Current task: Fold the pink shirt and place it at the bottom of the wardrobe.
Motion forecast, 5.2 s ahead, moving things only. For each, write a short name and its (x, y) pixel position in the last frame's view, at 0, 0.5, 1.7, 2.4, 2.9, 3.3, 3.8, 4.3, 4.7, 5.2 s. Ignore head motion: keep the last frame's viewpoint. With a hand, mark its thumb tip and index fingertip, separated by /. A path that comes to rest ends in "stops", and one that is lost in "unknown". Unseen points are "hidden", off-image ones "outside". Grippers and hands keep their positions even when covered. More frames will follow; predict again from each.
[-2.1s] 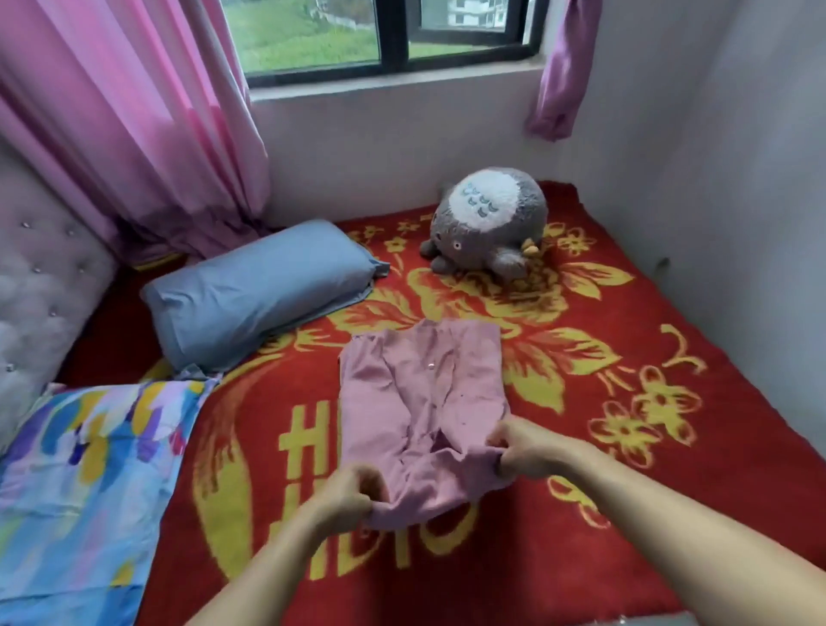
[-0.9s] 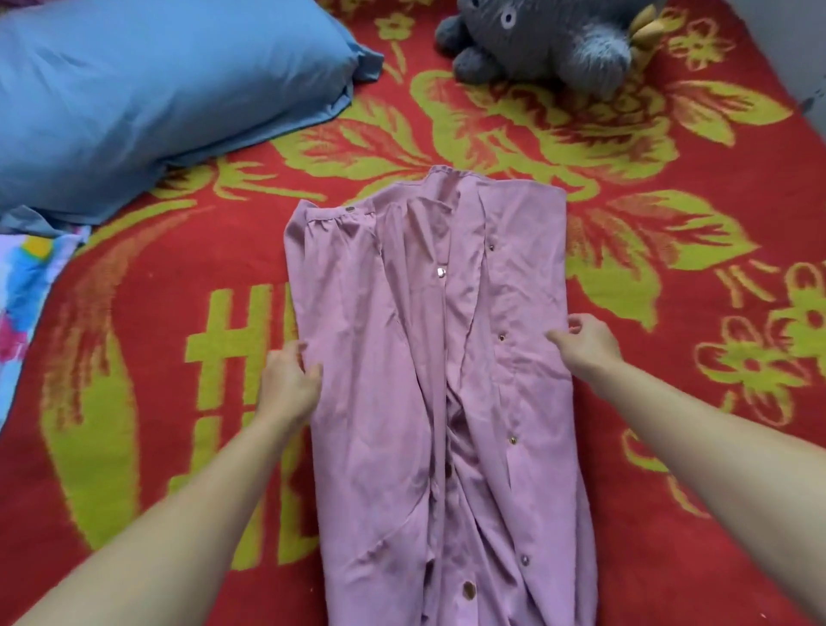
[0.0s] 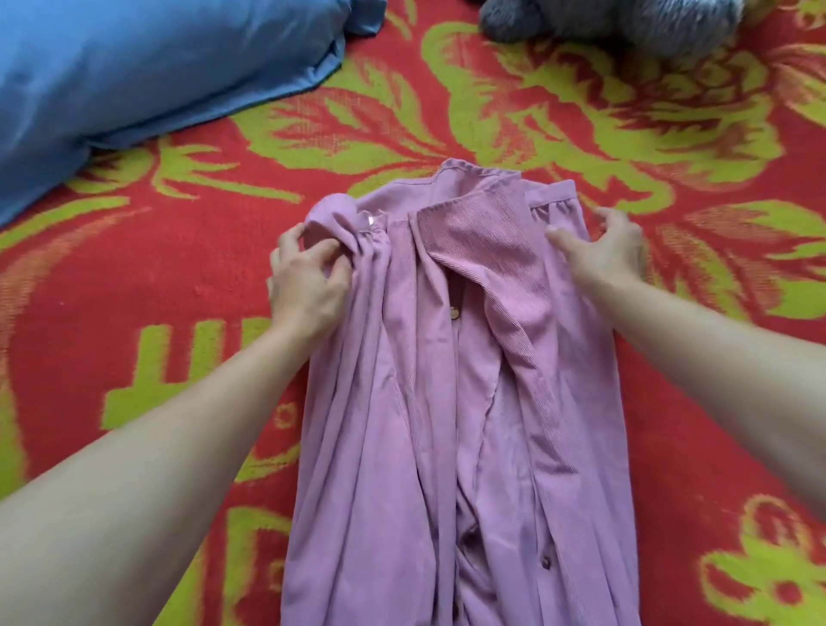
pink button-up shirt: (458, 419) (478, 413) hidden hidden hidden hidden hidden hidden hidden hidden
left hand: (351, 255)/(350, 251) (371, 248)/(355, 229) (339, 477)/(341, 462) outside outside/(365, 609) outside unknown
right hand: (548, 223)/(588, 215) (491, 237)/(502, 220) (585, 448)/(586, 421) outside outside/(552, 594) outside unknown

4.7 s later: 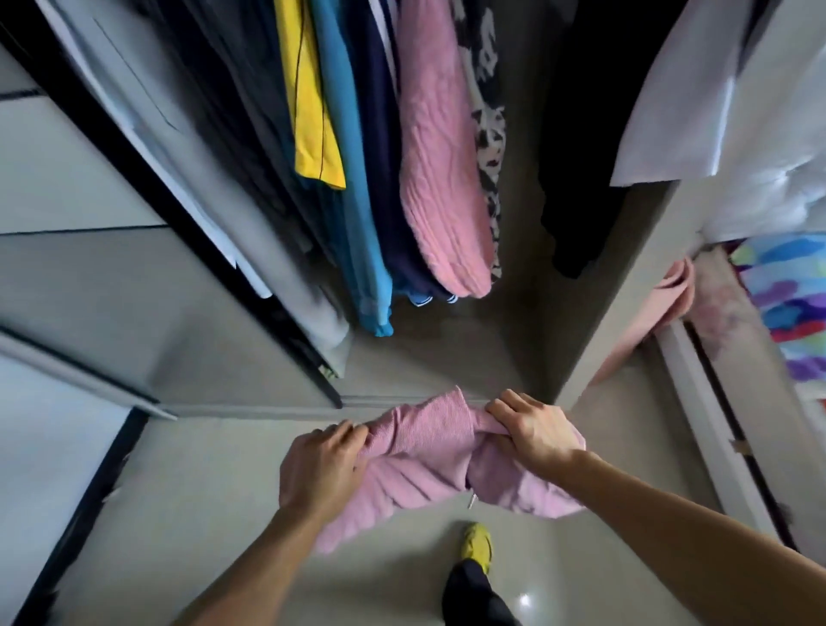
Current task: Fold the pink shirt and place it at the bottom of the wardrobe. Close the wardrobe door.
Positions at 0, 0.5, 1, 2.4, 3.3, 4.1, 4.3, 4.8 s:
pink button-up shirt: (429, 454) (383, 361) (394, 376) (407, 348) (307, 343) stops
gray sliding wardrobe door: (123, 278) (123, 278) (123, 278) (123, 278) (123, 278) (123, 278) (123, 278) outside
left hand: (360, 484)/(362, 454) (355, 423)/(357, 403) (383, 369)/(380, 359) (392, 357)/(390, 342) (329, 428)/(329, 428) (102, 330)/(106, 335) (32, 242)/(39, 238) outside
right hand: (492, 433)/(497, 421) (442, 386)/(441, 381) (429, 365)/(435, 363) (423, 355)/(430, 340) (382, 420)/(389, 414) (228, 348)/(242, 343) (170, 276)/(194, 269) (56, 113)/(92, 142)

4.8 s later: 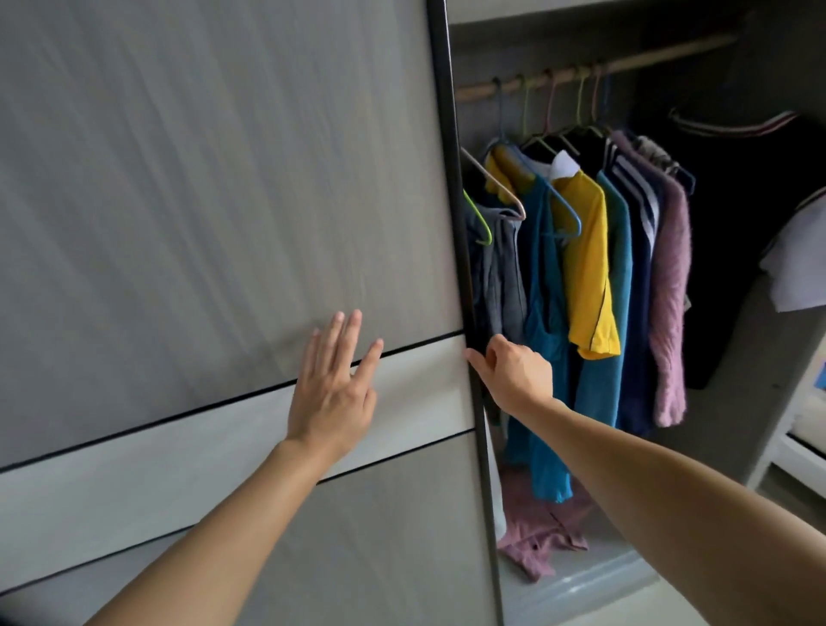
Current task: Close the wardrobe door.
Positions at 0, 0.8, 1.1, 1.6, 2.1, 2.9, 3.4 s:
gray sliding wardrobe door: (239, 336) (314, 268) (343, 254) (430, 228) (539, 197) (616, 182) (606, 189)
left hand: (357, 384)/(370, 345) (391, 365)/(409, 331) (418, 355)/(440, 327) (487, 326)/(501, 305) (595, 290)/(606, 271) (698, 253)/(702, 240) (706, 254)/(713, 240)
right hand: (469, 348)/(492, 364) (494, 332)/(523, 348) (563, 311)/(583, 335) (663, 323)/(677, 319) (705, 288)/(735, 259) (781, 260)/(812, 236) (777, 261)/(810, 241)

